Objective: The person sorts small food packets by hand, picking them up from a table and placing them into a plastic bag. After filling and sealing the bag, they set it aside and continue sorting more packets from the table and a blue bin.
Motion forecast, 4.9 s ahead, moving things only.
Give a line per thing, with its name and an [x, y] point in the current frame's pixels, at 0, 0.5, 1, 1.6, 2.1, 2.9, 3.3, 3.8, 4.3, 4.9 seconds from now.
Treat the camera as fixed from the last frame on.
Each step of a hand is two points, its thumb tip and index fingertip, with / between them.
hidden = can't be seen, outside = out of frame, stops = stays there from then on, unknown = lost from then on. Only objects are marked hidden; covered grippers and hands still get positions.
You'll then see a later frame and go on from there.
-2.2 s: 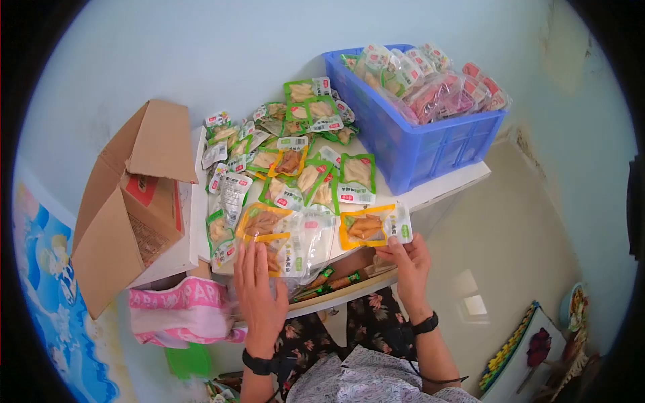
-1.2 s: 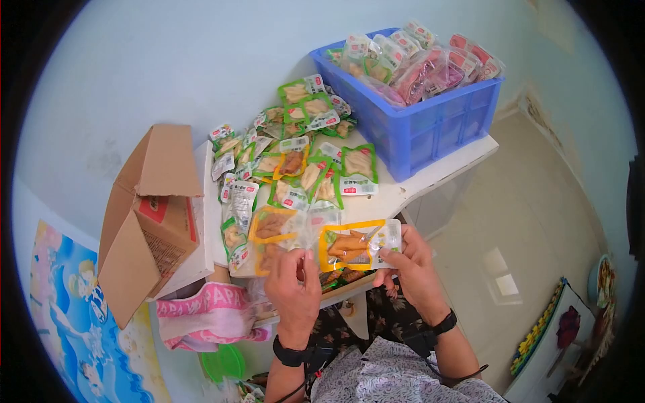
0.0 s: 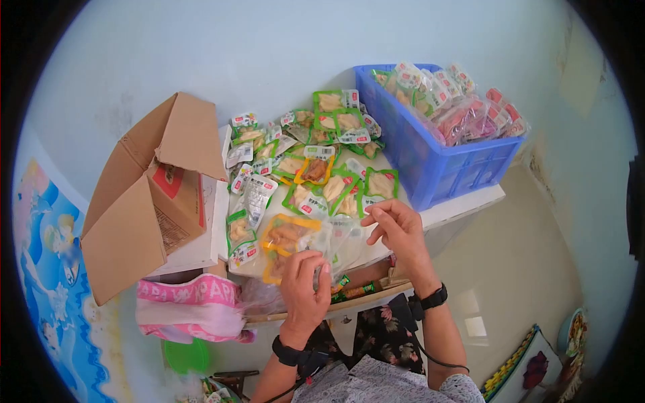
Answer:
clear zip bag with yellow packets: [305, 245] [294, 244] [289, 245] [323, 249] [323, 249] [318, 249] [312, 249] [308, 251] [288, 250] [267, 248]
yellow snack packet: [315, 166] [315, 166] [312, 169] [293, 268] [359, 321] [360, 259] [299, 262] hidden hidden hidden
left hand: [326, 267]/[323, 262] [321, 270]/[319, 265] [322, 272]/[316, 264] [298, 286]/[300, 261] [352, 331]/[348, 308] [337, 270]/[336, 264] [347, 270]/[348, 262] [300, 275]/[292, 252] [302, 282]/[292, 260] [297, 260]/[252, 224]
right hand: [375, 211]/[368, 213] [331, 187]/[329, 179] [315, 168]/[312, 164] [323, 320]/[312, 308] [381, 317]/[376, 301] [381, 253]/[378, 252] [336, 270]/[331, 271] [362, 247]/[359, 241] [321, 253]/[329, 208] [290, 219]/[244, 190]

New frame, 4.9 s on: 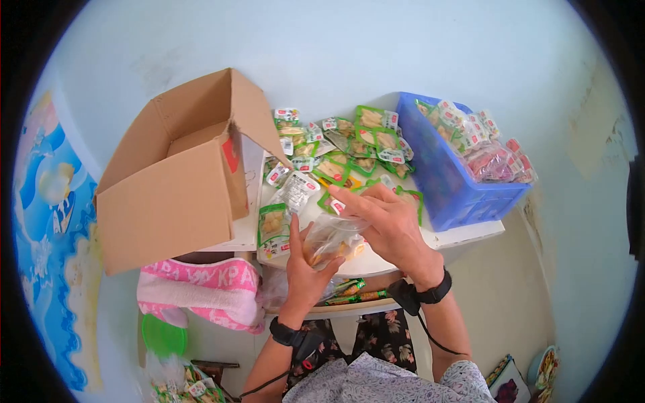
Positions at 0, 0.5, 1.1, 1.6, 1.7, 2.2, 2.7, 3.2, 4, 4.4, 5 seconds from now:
clear zip bag with yellow packets: [334, 241] [337, 231] [360, 234] [347, 222] [343, 220] [345, 232] [347, 237] [345, 238] [349, 237] [345, 238] [347, 227]
left hand: [343, 257]/[302, 216] [339, 254]/[327, 232] [345, 265]/[338, 228] [344, 257]/[335, 236] [341, 257]/[334, 236] [340, 258]/[329, 235] [339, 262]/[328, 242] [338, 261]/[329, 237] [337, 257]/[333, 240] [335, 255]/[328, 235] [341, 256]/[331, 234]
right hand: [359, 218]/[336, 183] [353, 259]/[369, 203] [365, 261]/[369, 212] [355, 261]/[369, 215] [355, 260]/[373, 213] [373, 254]/[383, 221] [376, 227]/[363, 221] [378, 224]/[378, 225] [376, 239]/[386, 225] [384, 276]/[376, 226] [381, 207]/[371, 197]

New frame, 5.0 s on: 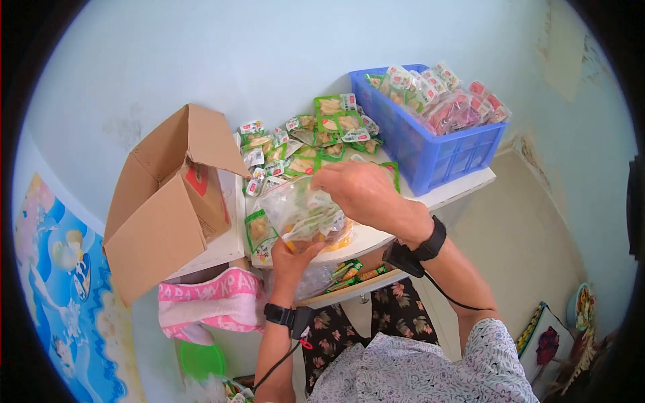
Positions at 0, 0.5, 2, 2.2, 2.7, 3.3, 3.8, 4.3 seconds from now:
clear zip bag with yellow packets: [308, 215] [311, 217] [328, 205] [339, 210] [335, 201] [330, 202] [323, 206] [324, 203]
left hand: [321, 243]/[307, 225] [313, 228]/[306, 211] [299, 178]/[293, 152] [348, 174]/[350, 157] [285, 178]/[284, 176] [272, 181]/[274, 178] [296, 205]/[286, 177] [293, 204]/[281, 187]
right hand: [331, 188]/[318, 182] [332, 184]/[310, 150] [361, 171]/[356, 164] [360, 172]/[357, 164] [375, 170]/[375, 167] [374, 173]/[372, 170] [352, 191]/[345, 195] [353, 185]/[352, 202]

